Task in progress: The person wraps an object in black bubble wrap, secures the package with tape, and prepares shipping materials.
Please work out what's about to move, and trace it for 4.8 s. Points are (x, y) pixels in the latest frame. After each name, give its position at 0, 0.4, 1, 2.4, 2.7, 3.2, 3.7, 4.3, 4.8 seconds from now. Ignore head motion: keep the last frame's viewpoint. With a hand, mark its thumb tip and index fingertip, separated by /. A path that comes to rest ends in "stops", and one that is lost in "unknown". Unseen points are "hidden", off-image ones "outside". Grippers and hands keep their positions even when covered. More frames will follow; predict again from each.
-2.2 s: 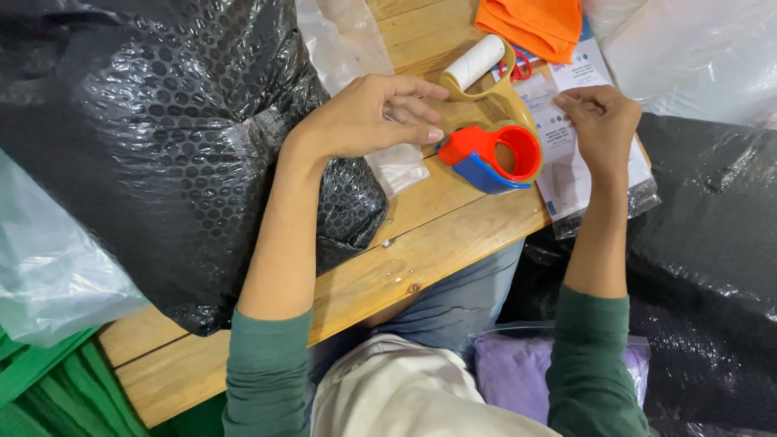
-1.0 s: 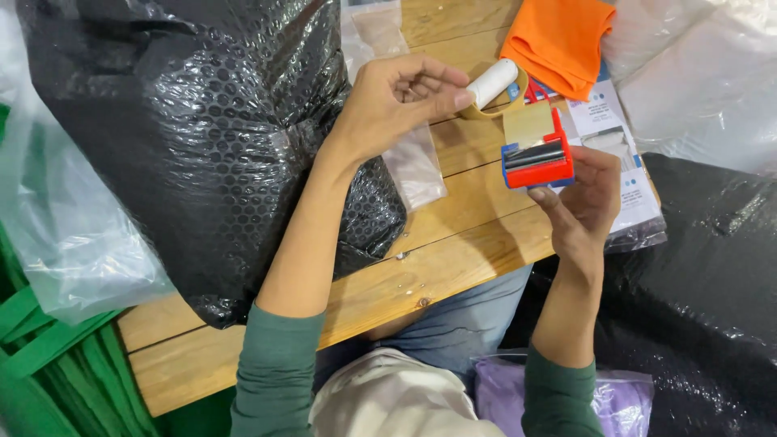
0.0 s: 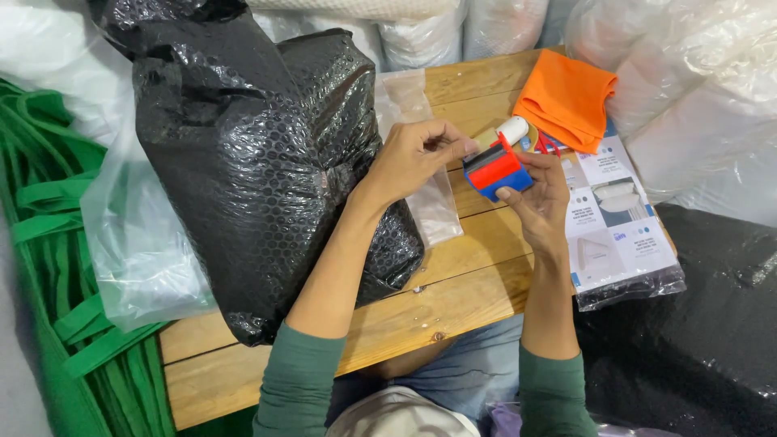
red and blue tape dispenser: (497, 168) (498, 173) (505, 176) (566, 183) (602, 181) (595, 195) (541, 184) (540, 188) (544, 196)
strip of clear tape: hidden hidden hidden (451, 134) (453, 133) (467, 136) (465, 138) (463, 137) (455, 137)
left hand: (476, 146)/(471, 150) (475, 142)/(471, 148) (467, 140)/(467, 145) (426, 111)/(419, 118) (423, 110)/(416, 115) (427, 101)/(420, 115) (452, 117)/(446, 126) (451, 110)/(449, 121) (437, 111)/(435, 121)
right hand: (500, 185)/(522, 155) (502, 194)/(519, 164) (490, 203)/(525, 165) (553, 216)/(570, 158) (595, 213)/(609, 182) (581, 229)/(615, 171) (514, 218)/(556, 164) (511, 217)/(553, 165) (529, 221)/(559, 182)

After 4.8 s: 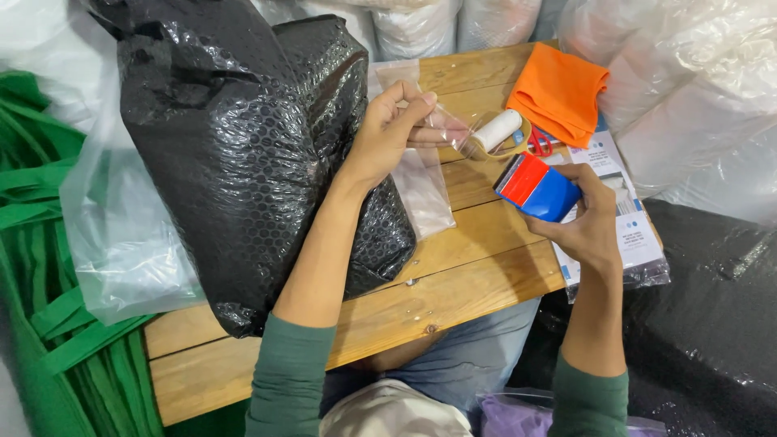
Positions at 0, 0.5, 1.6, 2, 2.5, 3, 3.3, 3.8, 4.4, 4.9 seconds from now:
red and blue tape dispenser: (537, 188) (553, 193) (524, 183) (504, 172) (487, 153) (485, 148) (484, 139) (528, 147) (519, 210) (546, 224)
strip of clear tape: (449, 126) (456, 122) (470, 143) (468, 142) hidden hidden hidden (416, 97) (444, 119) (449, 132)
left hand: (432, 99)/(429, 110) (441, 103)/(430, 116) (466, 129)/(461, 132) (472, 142)/(468, 136) (467, 152)/(464, 145) (464, 157)/(464, 149) (462, 152)/(461, 143) (410, 91)/(393, 105) (427, 95)/(414, 107) (433, 104)/(421, 116)
right hand: (521, 213)/(552, 174) (531, 225)/(570, 181) (496, 212)/(541, 170) (481, 201)/(521, 172) (456, 178)/(504, 151) (451, 172)/(499, 147) (454, 166)/(499, 142) (502, 163)/(553, 166) (484, 220)/(525, 219) (495, 143)/(469, 130)

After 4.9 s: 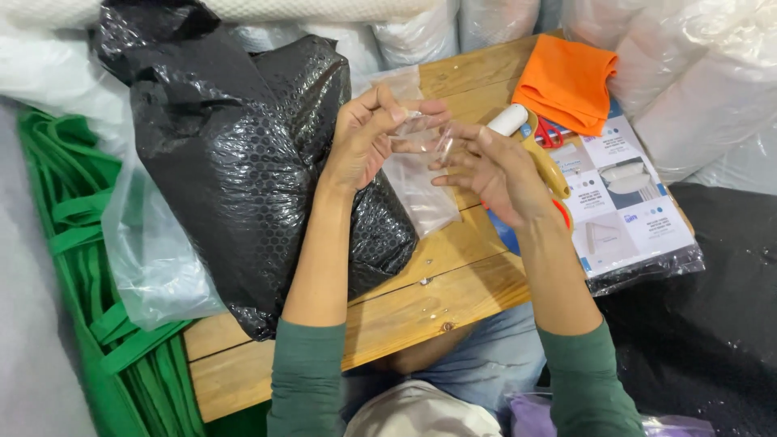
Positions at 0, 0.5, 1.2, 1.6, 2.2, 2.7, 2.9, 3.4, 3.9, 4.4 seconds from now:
strip of clear tape: (425, 136) (431, 142) (450, 119) (443, 134) (446, 155) (448, 146) (457, 153) (460, 159) (469, 146) (459, 148)
left hand: (406, 111)/(397, 123) (413, 120)/(410, 126) (427, 117)/(449, 144) (445, 140)/(444, 140) (449, 162)/(448, 142) (456, 170)/(456, 148) (454, 170)/(454, 152) (454, 174)/(461, 147) (454, 160)/(454, 142) (454, 150)/(452, 138)
right hand: (477, 142)/(452, 132) (463, 158)/(469, 143) (471, 147)/(474, 149) (452, 151)/(450, 156) (455, 148)/(454, 149) (465, 137)/(458, 146) (481, 144)/(459, 141) (482, 143)/(479, 148) (471, 139)/(469, 142) (513, 137)/(481, 136)

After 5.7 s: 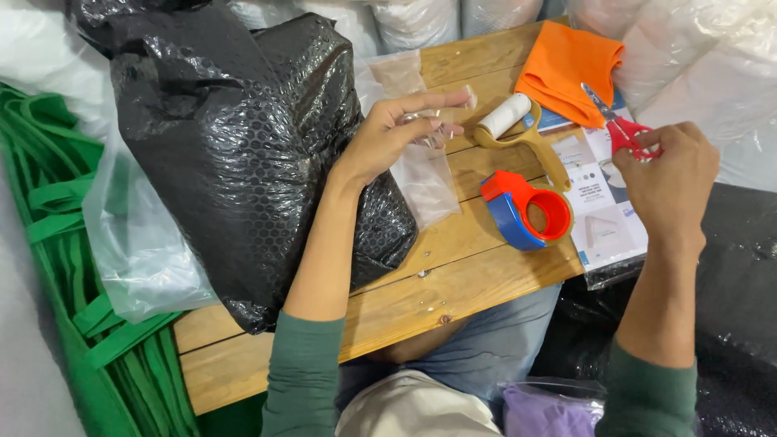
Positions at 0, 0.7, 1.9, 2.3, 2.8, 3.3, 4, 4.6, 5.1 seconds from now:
red-handled scissors: (622, 129) (477, 186) (468, 174) (466, 171) (465, 172) (466, 172) (466, 175) (465, 175) (487, 166)
strip of clear tape: (444, 120) (442, 119) (436, 119) (436, 120) (436, 121) (435, 122) (435, 124) (430, 124) (423, 127)
right hand: (614, 157)/(628, 153) (473, 214)/(478, 217) (462, 194)/(471, 204) (462, 194)/(471, 205) (463, 195)/(473, 205) (463, 196)/(475, 205) (460, 196)/(463, 202) (461, 197)/(460, 199) (479, 185)/(473, 192)

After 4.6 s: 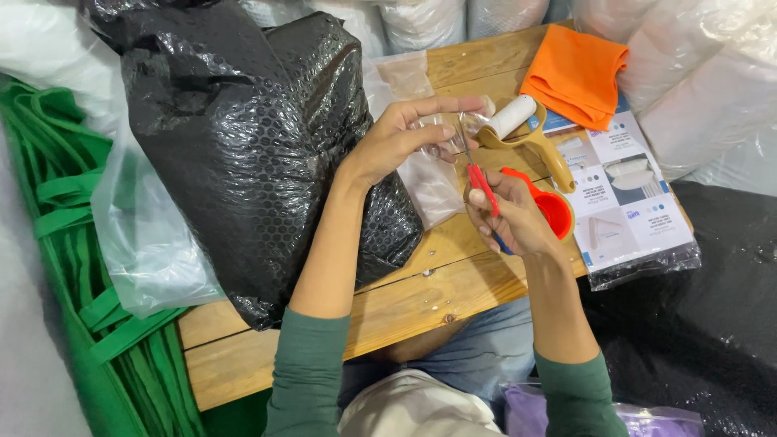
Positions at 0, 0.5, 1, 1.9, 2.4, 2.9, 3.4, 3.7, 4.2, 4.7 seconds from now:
red-handled scissors: (475, 175) (498, 166) (601, 144) (585, 167) stops
small clear tape offcut: hidden (478, 100) (469, 75) (486, 102) (486, 85) (476, 86) (478, 103) (477, 102) (485, 105) (463, 102)
left hand: (456, 131)/(480, 101) (450, 136)/(478, 92) (462, 132)/(466, 76) (472, 163)/(480, 96) (467, 149)/(474, 85) (466, 144)/(470, 90) (469, 142)/(473, 91) (466, 141)/(471, 93) (461, 139)/(466, 76) (449, 118)/(462, 74)
right hand: (471, 197)/(469, 199) (489, 184)/(482, 191) (606, 171)/(629, 169) (504, 122)/(498, 111) (491, 90)/(503, 82) (492, 90)/(500, 82) (490, 108)/(483, 85) (483, 104)/(485, 89) (482, 102)/(501, 88) (465, 108)/(463, 97)

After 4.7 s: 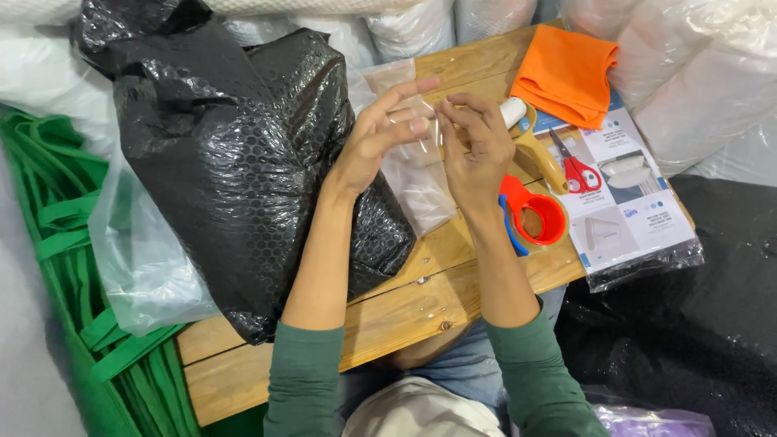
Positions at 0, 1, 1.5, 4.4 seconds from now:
strip of clear tape: (420, 127) (429, 120) (430, 123) (437, 138)
left hand: (425, 127)/(438, 82) (425, 120)/(444, 93) (425, 120)/(444, 95) (421, 127)/(432, 120)
right hand: (444, 115)/(441, 105) (605, 183)/(609, 176) (575, 256)/(575, 252) (479, 284)/(489, 286)

